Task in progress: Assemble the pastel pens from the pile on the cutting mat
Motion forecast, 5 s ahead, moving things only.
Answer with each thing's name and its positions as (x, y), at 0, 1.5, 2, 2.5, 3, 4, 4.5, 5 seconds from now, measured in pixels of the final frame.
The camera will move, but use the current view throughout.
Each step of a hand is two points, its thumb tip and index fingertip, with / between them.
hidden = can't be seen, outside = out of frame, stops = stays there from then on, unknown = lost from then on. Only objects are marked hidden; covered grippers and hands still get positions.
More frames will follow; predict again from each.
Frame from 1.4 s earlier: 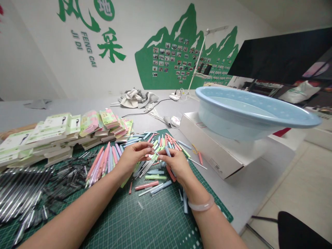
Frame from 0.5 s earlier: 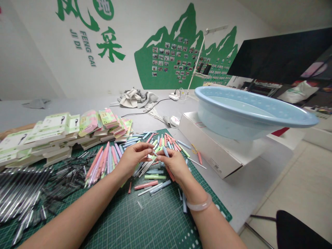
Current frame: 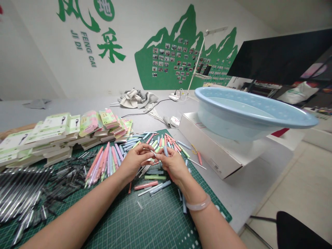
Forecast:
light blue pen barrel: (166, 151) (154, 157) (155, 158) (157, 157) (163, 152) (165, 153) (160, 152) (158, 159)
white pen refill: hidden hidden hidden hidden hidden (146, 166) (148, 142) (147, 148)
left hand: (155, 153)/(154, 150) (149, 147)/(148, 142) (150, 149)/(151, 146) (150, 150)/(154, 147) (145, 162)/(145, 164) (138, 166)/(138, 167) (139, 145)/(142, 145) (137, 143)/(140, 144)
right hand: (157, 155)/(158, 154) (152, 159)/(148, 159) (154, 157)/(154, 153) (155, 156)/(154, 152) (163, 149)/(163, 146) (164, 149)/(165, 145) (160, 151)/(159, 148) (155, 157)/(152, 150)

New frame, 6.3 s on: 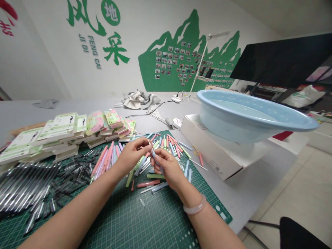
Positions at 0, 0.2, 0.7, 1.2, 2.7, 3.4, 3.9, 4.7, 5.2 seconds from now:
light blue pen barrel: (157, 160) (158, 164) (158, 165) (175, 152) (157, 162) (166, 155) (167, 155) (159, 159) (157, 160)
white pen refill: (151, 146) (151, 146) (152, 147) (174, 141) (151, 151) (164, 143) (165, 144) (153, 151) (152, 154)
light blue pen tip section: (157, 171) (157, 171) (157, 171) (157, 171) (157, 171) (157, 171) (158, 172) (142, 142) (143, 147)
left hand: (152, 147)/(151, 150) (152, 146)/(152, 149) (153, 147)/(151, 150) (158, 158)/(158, 160) (150, 145)/(150, 142) (138, 163)/(141, 164) (153, 170)/(156, 170) (138, 139)/(139, 137) (142, 144)/(143, 143)
right hand: (156, 155)/(153, 155) (157, 156)/(152, 156) (156, 157)/(154, 156) (175, 143)/(172, 146) (154, 156)/(152, 161) (165, 148)/(162, 154) (167, 147)/(164, 152) (156, 155)/(155, 161) (154, 157)/(153, 164)

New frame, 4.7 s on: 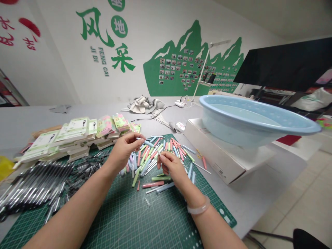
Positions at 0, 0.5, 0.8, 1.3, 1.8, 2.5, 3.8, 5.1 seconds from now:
light blue pen barrel: (163, 160) (161, 161) (161, 161) (159, 161) (159, 160) (159, 170) (157, 168) (155, 160)
light blue pen tip section: (148, 143) (149, 148) (152, 151) (152, 148) (150, 150) (148, 152) (153, 150) (150, 147)
left hand: (144, 140)/(145, 139) (149, 145)/(149, 145) (153, 150)/(153, 149) (156, 151)/(156, 150) (154, 153)/(153, 151) (149, 155)/(153, 148) (155, 150)/(158, 145) (152, 147)/(155, 146)
right hand: (161, 156)/(160, 161) (159, 158)/(158, 165) (158, 159)/(157, 159) (155, 163)/(160, 163) (156, 161)/(160, 163) (156, 160)/(151, 167) (156, 158)/(152, 163) (154, 161)/(153, 164)

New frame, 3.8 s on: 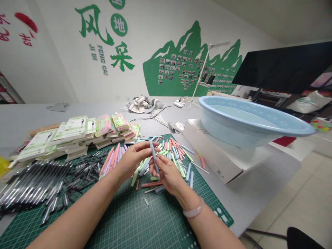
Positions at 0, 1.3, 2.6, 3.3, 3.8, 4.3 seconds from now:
light blue pen barrel: (157, 167) (155, 159) (156, 169) (154, 172) (155, 166) (156, 167)
left hand: (155, 150)/(158, 145) (152, 147)/(155, 145) (154, 149)/(154, 150) (153, 149)/(155, 150) (155, 151)/(156, 152) (155, 151)/(158, 144)
right hand: (156, 158)/(152, 162) (154, 161)/(153, 164) (153, 165)/(154, 163) (151, 167)/(150, 163) (153, 167)/(154, 161) (153, 164)/(155, 158)

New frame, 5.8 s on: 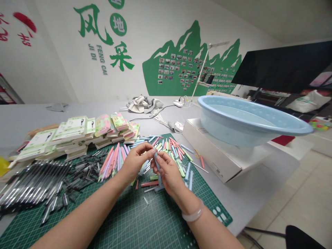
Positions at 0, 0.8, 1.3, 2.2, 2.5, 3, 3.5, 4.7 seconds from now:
light blue pen barrel: (159, 171) (155, 159) (154, 160) (153, 166) (153, 168) (151, 161) (153, 161) (156, 165)
light blue pen tip section: (155, 154) (149, 146) (150, 146) (150, 149) (148, 148) (145, 144) (147, 145) (133, 134)
left hand: (156, 151)/(155, 152) (153, 148)/(151, 144) (152, 148)/(152, 143) (152, 150)/(153, 145) (150, 148)/(150, 145) (147, 146)/(147, 141) (147, 145)/(149, 140) (133, 132)/(133, 128)
right hand: (158, 156)/(156, 157) (152, 163)/(154, 158) (154, 159)/(150, 156) (151, 164)/(150, 163) (153, 160)/(146, 165) (150, 167)/(150, 162) (152, 165)/(153, 163) (158, 158)/(156, 156)

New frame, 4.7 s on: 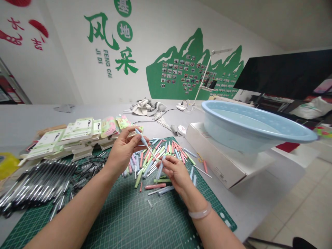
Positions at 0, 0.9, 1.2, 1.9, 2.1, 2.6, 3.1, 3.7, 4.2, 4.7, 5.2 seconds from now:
light blue pen barrel: (161, 167) (162, 165) (169, 160) (170, 157) (170, 156) (165, 165) (167, 163) (170, 158) (164, 165) (159, 163) (159, 160)
white pen refill: (152, 153) (152, 152) (152, 152) (150, 151) (151, 151) (153, 152) (153, 152) (153, 153) (154, 153) (157, 158) hidden
light blue pen tip section: (141, 137) (141, 137) (140, 137) (137, 135) (139, 135) (140, 136) (140, 136) (140, 137) (141, 136) (152, 146) (157, 150)
left hand: (141, 135)/(141, 131) (140, 134)/(139, 130) (139, 134)/(138, 130) (137, 132)/(136, 129) (139, 134)/(138, 130) (138, 133)/(138, 130) (139, 134)/(139, 130) (139, 134)/(139, 130) (140, 134)/(139, 130) (152, 144)/(152, 139) (159, 151)/(159, 145)
right hand: (163, 160)/(161, 158) (165, 160)/(167, 150) (171, 155)/(172, 154) (172, 156)/(174, 147) (172, 155)/(174, 146) (168, 159)/(169, 151) (171, 155)/(173, 153) (172, 155)/(174, 155) (164, 162)/(165, 152) (160, 165)/(162, 156) (159, 166)/(163, 156)

